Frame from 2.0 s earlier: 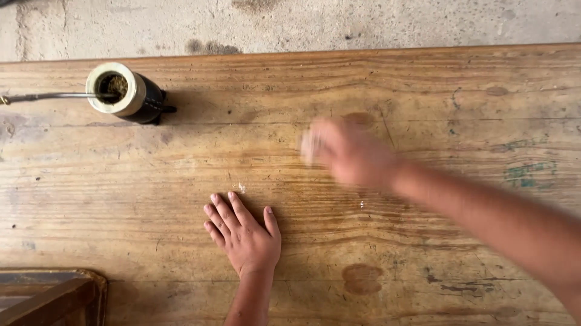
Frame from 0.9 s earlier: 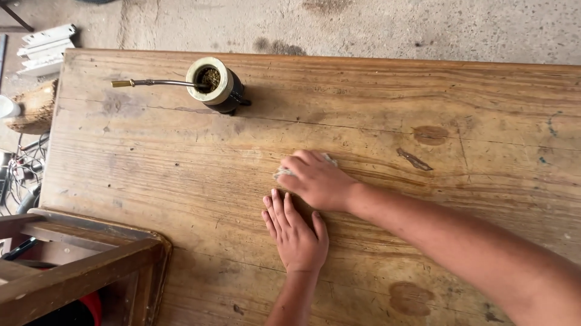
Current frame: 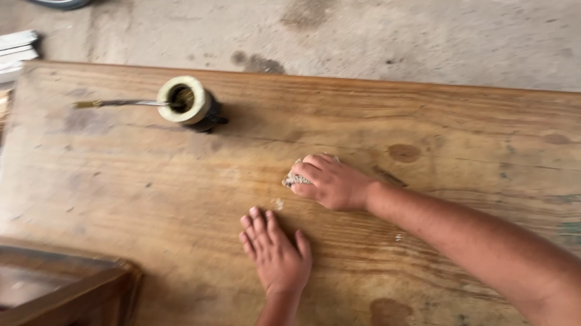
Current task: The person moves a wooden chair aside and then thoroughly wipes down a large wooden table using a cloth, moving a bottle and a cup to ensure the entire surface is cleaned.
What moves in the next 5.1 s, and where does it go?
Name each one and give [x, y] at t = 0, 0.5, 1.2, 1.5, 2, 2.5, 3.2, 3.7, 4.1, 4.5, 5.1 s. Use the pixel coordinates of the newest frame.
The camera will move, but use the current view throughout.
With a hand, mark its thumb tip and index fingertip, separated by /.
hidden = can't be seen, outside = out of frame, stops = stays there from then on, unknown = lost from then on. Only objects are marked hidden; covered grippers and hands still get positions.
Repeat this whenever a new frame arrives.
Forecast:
small gray cloth: [300, 176] [360, 104] [312, 89] [248, 161] [343, 52] [225, 269] [306, 112] [273, 184] [262, 195] [250, 208] [268, 215]
left hand: [300, 232]/[268, 210] [294, 232]/[264, 212] [275, 240]/[245, 219] [275, 240]/[245, 220] [280, 237]/[259, 217] [270, 308]/[236, 281] [293, 320]/[247, 306] [292, 320]/[248, 304] [294, 315]/[246, 304] stops
right hand: [298, 185]/[295, 181] [380, 110]/[362, 115] [326, 105]/[305, 103] [268, 162]/[259, 171] [350, 61]/[341, 55] [219, 279]/[228, 282] [313, 115]/[297, 120] [274, 188]/[276, 188] [328, 73]/[320, 75] [247, 210]/[248, 197] [181, 132]/[198, 76]

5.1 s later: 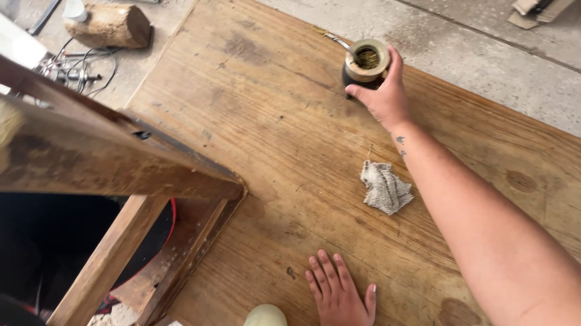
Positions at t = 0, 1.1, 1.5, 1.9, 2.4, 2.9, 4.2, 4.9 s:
small gray cloth: [386, 187] [386, 187] [377, 183] [328, 187] [285, 227] [348, 84] [310, 142] [342, 106]
black mate cup with metal straw: [366, 66] [245, 265] stops
right hand: [348, 88]/[389, 47] [254, 298]/[240, 241] [369, 203]/[381, 173] [327, 220]/[316, 188] [296, 238]/[273, 236] [349, 88]/[343, 89] [326, 158]/[332, 170] [358, 120]/[340, 124]

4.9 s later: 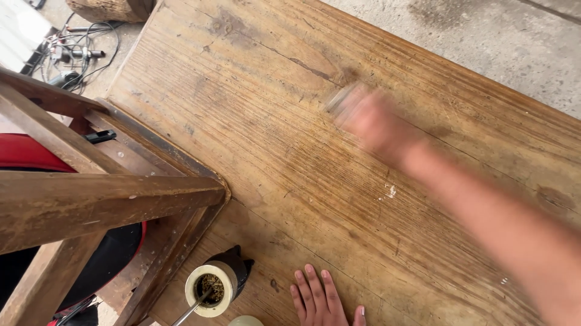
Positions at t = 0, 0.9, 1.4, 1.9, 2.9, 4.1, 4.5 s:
small gray cloth: [341, 99] outside [357, 196] [418, 135] [463, 182] [545, 45] [464, 255]
right hand: [357, 119]/[337, 122] [490, 17]/[498, 11] [385, 198]/[382, 210] [438, 162]/[405, 157] [498, 194]/[489, 193] [556, 68]/[541, 53] [482, 290]/[471, 265]

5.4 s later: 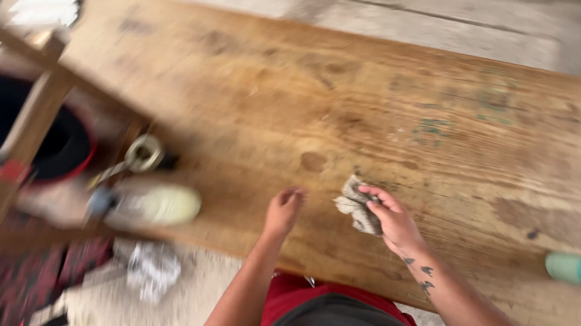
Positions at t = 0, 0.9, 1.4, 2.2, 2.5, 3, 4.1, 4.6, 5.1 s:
small gray cloth: [360, 206] outside outside outside outside outside outside [331, 311] [365, 236]
left hand: [298, 192]/[300, 189] outside outside outside outside outside outside [305, 307]/[304, 300] [342, 253]/[342, 253]
right hand: [368, 204]/[362, 189] outside outside outside outside outside outside [362, 295]/[357, 287] [383, 263]/[380, 256]

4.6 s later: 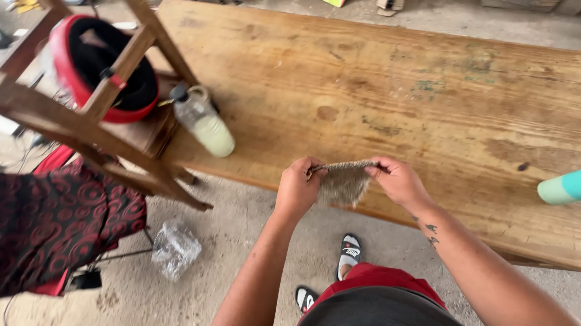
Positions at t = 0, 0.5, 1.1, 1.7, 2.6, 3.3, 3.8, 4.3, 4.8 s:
small gray cloth: [344, 181] [373, 159] [370, 165] [353, 76] outside [288, 48] outside [260, 96] [283, 84]
left hand: [324, 171]/[322, 169] [354, 172]/[354, 174] [332, 133]/[324, 127] [312, 88]/[301, 78] [315, 46]/[308, 39] [264, 55]/[264, 55] [292, 53]/[280, 49] [305, 100]/[301, 100] [306, 102]/[304, 96]
right hand: [368, 169]/[364, 166] [388, 177]/[386, 175] [361, 182]/[351, 166] [342, 87]/[338, 72] outside [278, 48]/[277, 46] outside [269, 99]/[249, 103] [351, 12]/[351, 14]

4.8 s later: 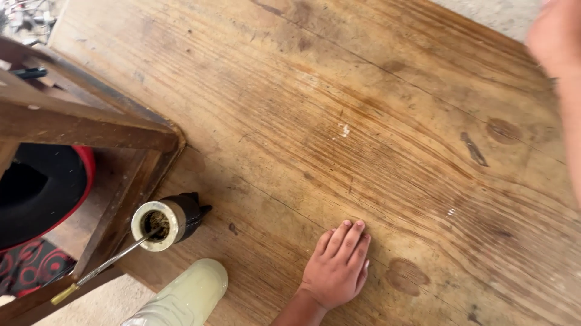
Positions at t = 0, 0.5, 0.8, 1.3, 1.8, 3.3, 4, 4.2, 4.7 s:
small gray cloth: [333, 206] [396, 215] outside [406, 280] outside outside outside outside outside
left hand: [369, 263]/[369, 236] [328, 272]/[332, 257] outside outside outside outside outside outside outside
right hand: [549, 12]/[548, 24] [405, 216]/[397, 191] outside/[404, 306] [410, 298]/[415, 274] outside outside outside outside outside

